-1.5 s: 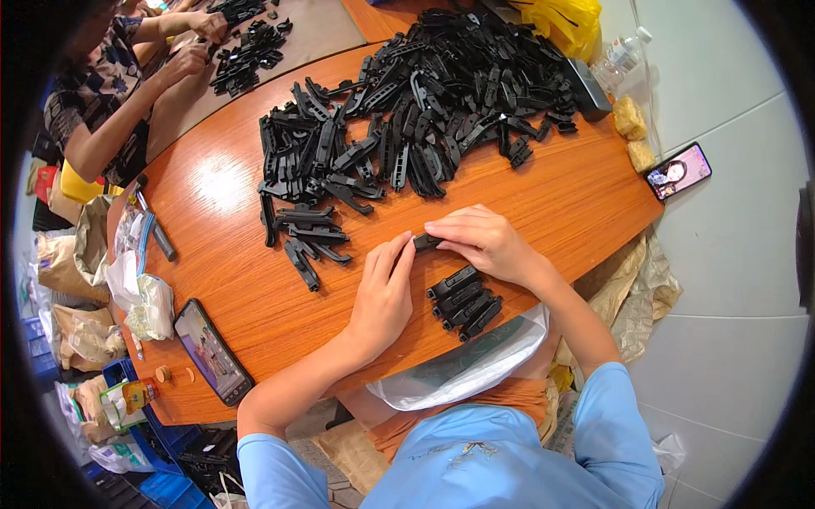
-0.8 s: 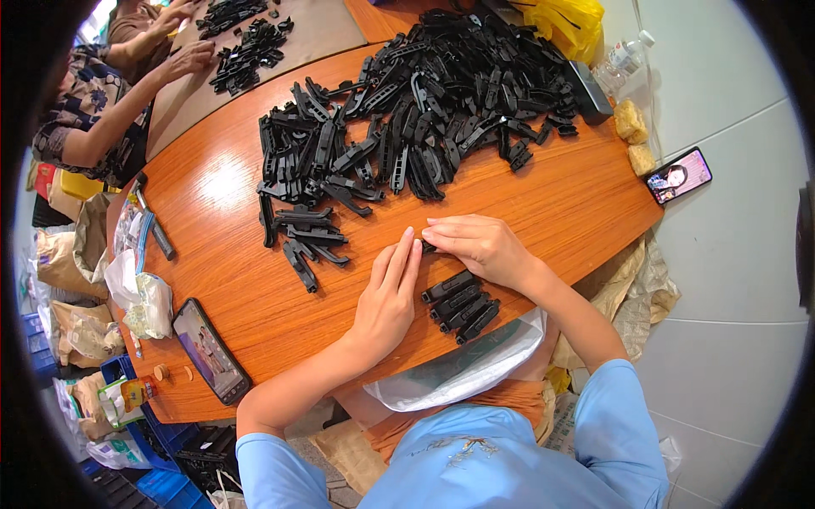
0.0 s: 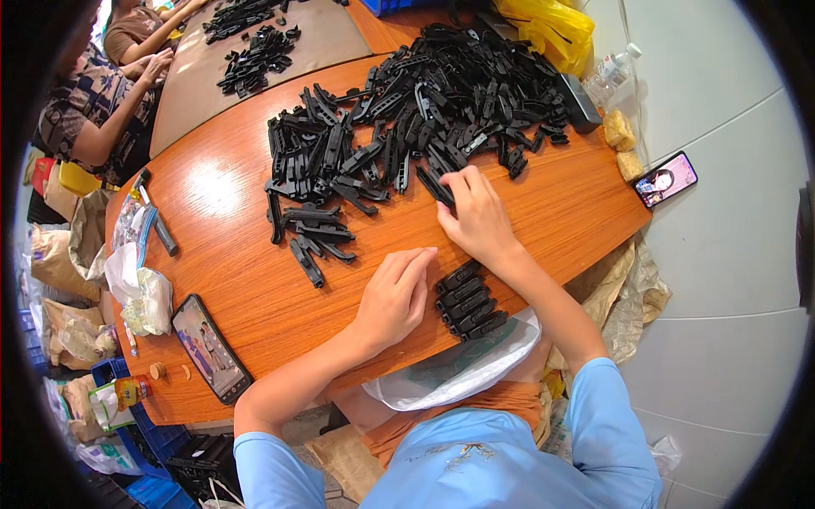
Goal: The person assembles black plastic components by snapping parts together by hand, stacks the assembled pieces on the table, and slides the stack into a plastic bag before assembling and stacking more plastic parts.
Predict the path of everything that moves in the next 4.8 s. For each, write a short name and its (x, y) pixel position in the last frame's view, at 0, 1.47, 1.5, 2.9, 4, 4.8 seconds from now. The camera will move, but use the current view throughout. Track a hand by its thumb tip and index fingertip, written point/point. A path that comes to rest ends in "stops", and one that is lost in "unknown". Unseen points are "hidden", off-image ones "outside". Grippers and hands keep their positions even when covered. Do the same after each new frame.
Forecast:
long black plastic part: hidden (456, 230) (456, 230) (456, 230) (450, 247) (459, 249)
small black plastic cap: hidden hidden hidden (481, 197) (448, 245) hidden
left hand: (420, 282)/(433, 253) (404, 267)/(405, 249) (405, 267)/(406, 250) (434, 290)/(452, 254) (436, 290)/(436, 250) (434, 291)/(437, 250)
right hand: (441, 204)/(445, 179) (438, 176)/(446, 166) (440, 178)/(446, 167) (479, 206)/(472, 184) (457, 260)/(445, 240) (456, 261)/(442, 246)

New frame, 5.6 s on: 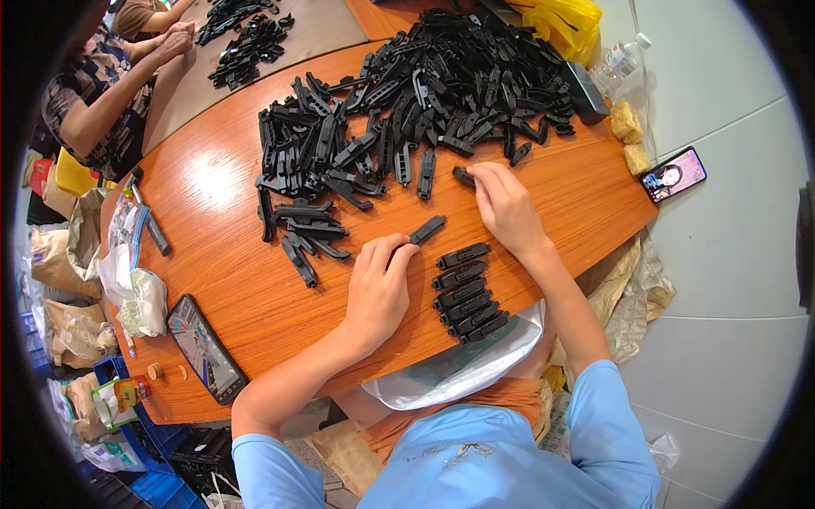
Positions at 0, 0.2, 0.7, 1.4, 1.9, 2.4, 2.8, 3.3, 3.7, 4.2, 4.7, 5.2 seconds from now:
black plastic assembly: (460, 276) (460, 276) (460, 276) (460, 276) (460, 276) (460, 276) (460, 276) (460, 276) (460, 276) (460, 276) (473, 317) hidden
black plastic assembly: (460, 294) (460, 294) (460, 294) (460, 294) (460, 294) (460, 294) (460, 294) (460, 294) (460, 294) (460, 294) (475, 325) hidden
black plastic assembly: (466, 308) (466, 308) (466, 308) (466, 308) (466, 308) (466, 308) (466, 308) (466, 308) (466, 308) (466, 308) (479, 335) hidden
black plastic assembly: (474, 319) (474, 319) (474, 319) (474, 319) (474, 319) (474, 319) (474, 319) (474, 319) (474, 319) (474, 319) (482, 342) hidden
black plastic assembly: (485, 328) (485, 328) (485, 328) (485, 328) (485, 328) (485, 328) (485, 328) (485, 328) (485, 328) (485, 328) (486, 348) (462, 332)
long black plastic part: (425, 232) (425, 231) (417, 244) (424, 240) (437, 253) (435, 254) (435, 254) (435, 254) (435, 254) (435, 254) (454, 297) hidden
long black plastic part: (463, 256) (463, 256) (463, 256) (463, 256) (463, 256) (463, 256) (463, 256) (463, 256) (463, 256) (463, 256) (471, 305) hidden
long black plastic part: (425, 174) (425, 174) (425, 174) (425, 174) (425, 174) (425, 174) (425, 211) (424, 216) (418, 218) (417, 223) (448, 287) hidden
small black plastic cap: (466, 178) (474, 181) (426, 237) hidden hidden hidden hidden hidden hidden hidden hidden hidden
small black plastic cap: hidden hidden hidden hidden hidden (447, 151) (462, 177) (426, 211) (417, 215) hidden hidden hidden
left hand: (401, 263)/(410, 248) (404, 262)/(410, 248) (402, 260)/(404, 237) (395, 281)/(409, 237) (400, 278)/(418, 243) (416, 263)/(407, 222) (418, 263)/(407, 224) (420, 266)/(406, 226) (416, 265)/(399, 217) (414, 273)/(405, 225) (436, 302)/(437, 278) (434, 290)/(426, 292)
right hand: (474, 186)/(473, 169) (484, 194)/(481, 174) (439, 247)/(422, 227) (447, 243)/(424, 225) (445, 182)/(432, 159) (451, 160)/(447, 140) (461, 172)/(457, 159) (435, 219)/(428, 198) (429, 226)/(414, 199) (428, 232)/(411, 210) (458, 291)/(447, 271) (417, 190)/(413, 166)

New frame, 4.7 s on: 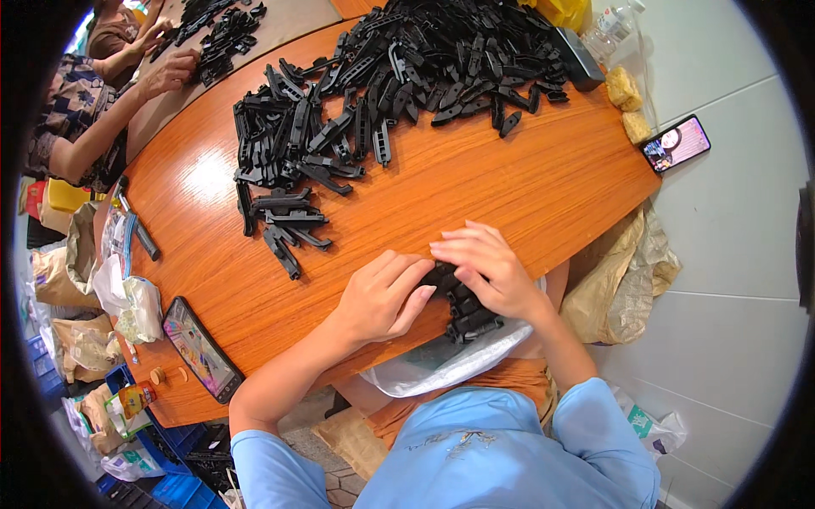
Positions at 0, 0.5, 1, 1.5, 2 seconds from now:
black plastic assembly: (481, 333) (456, 316) stops
long black plastic part: (381, 144) (381, 144) (427, 218) (431, 223) (425, 235)
small black plastic cap: (509, 125) (509, 125) (509, 125) (511, 124) (437, 216)
left hand: (426, 287)/(426, 261) (424, 274)/(415, 276) (403, 252)/(411, 218) (408, 257)/(415, 230) (402, 254)/(410, 226)
right hand: (450, 274)/(437, 253) (399, 170)/(394, 144) (442, 195)/(439, 190) (505, 124)/(520, 121) (453, 220)/(446, 199)

